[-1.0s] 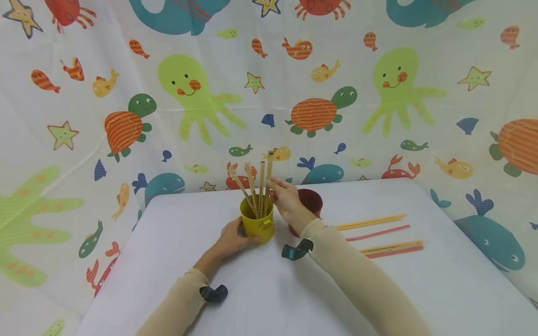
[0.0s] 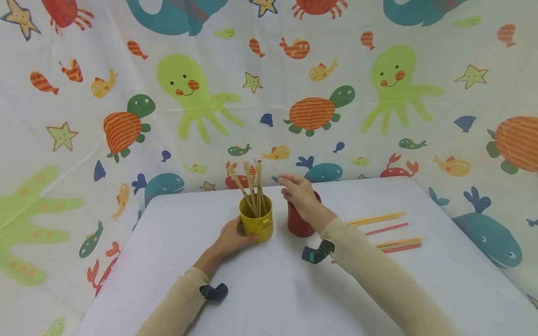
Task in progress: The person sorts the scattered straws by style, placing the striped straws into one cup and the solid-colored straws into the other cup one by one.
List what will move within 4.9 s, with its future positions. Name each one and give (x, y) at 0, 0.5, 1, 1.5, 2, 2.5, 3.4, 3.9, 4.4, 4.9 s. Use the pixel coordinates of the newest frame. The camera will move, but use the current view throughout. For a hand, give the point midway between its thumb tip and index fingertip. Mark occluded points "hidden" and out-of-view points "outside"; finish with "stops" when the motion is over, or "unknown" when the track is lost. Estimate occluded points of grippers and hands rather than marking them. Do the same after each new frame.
tan patterned straw: (388, 247) (388, 247) (388, 247) (388, 247) (372, 250) (375, 246) (367, 224) (356, 212) (333, 192) (303, 176)
right hand: (275, 178) (291, 189) (318, 212) (353, 241) (374, 252) (375, 248) (369, 230) (352, 217) (323, 197) (297, 181)

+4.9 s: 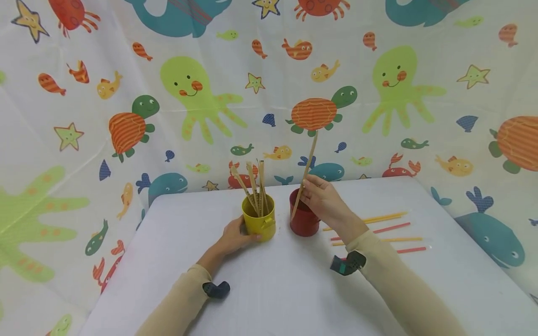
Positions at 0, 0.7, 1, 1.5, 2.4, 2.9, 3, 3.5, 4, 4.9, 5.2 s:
tan patterned straw: (305, 175) (272, 171) (266, 179) (268, 187) stops
right hand: (299, 180) (265, 175) (259, 185) (268, 187) (309, 198) (338, 204) (343, 205) (352, 206) (355, 210) (351, 223) (353, 224)

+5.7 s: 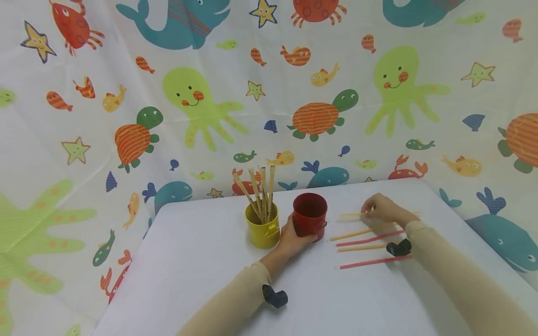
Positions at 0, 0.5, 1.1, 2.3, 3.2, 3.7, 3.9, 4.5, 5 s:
yellow straw: (370, 215) (355, 182) (355, 170) (334, 177) (326, 184) stops
right hand: (360, 216) (350, 184) (350, 159) (334, 164) (325, 187) (341, 207) (348, 215) (352, 229) (352, 234)

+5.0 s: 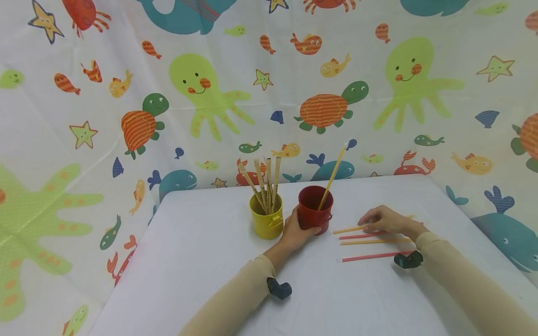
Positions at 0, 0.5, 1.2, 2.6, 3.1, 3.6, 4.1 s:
yellow straw: (370, 225) (372, 224) (374, 211) (377, 153) (356, 161) (342, 173) (331, 177)
right hand: (356, 228) (356, 229) (362, 211) (377, 146) (357, 152) (341, 168) (333, 176)

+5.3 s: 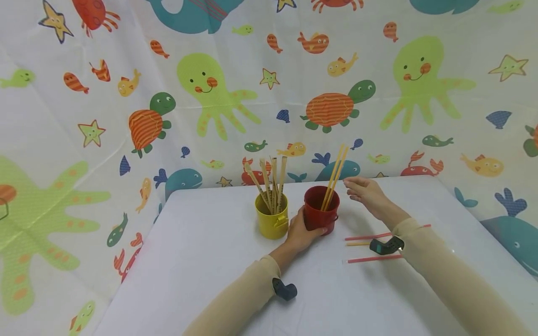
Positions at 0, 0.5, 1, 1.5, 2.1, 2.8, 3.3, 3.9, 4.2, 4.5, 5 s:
pink straw: (383, 235) (383, 235) (383, 235) (384, 235) (388, 234) (385, 225) (389, 212) (381, 190) (378, 185) (373, 179) (362, 165)
right hand: (339, 182) (348, 202) (357, 222) (372, 234) (369, 238) (371, 226) (370, 207) (372, 182) (373, 172) (369, 164) (366, 151)

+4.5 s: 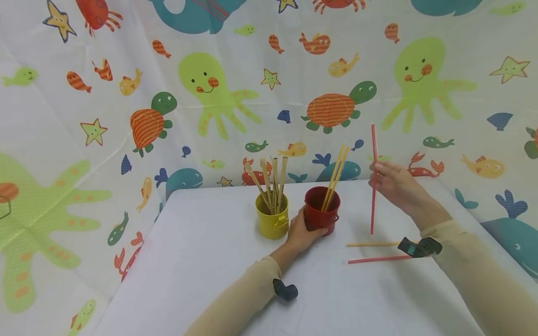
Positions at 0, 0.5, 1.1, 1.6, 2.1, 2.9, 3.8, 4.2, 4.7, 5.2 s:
pink straw: (374, 179) (363, 165) (355, 169) (344, 178) (343, 178) (339, 175) stops
right hand: (370, 165) (367, 151) (355, 162) (342, 175) (338, 180) (342, 178) (358, 204) (369, 224) (381, 247) (382, 247)

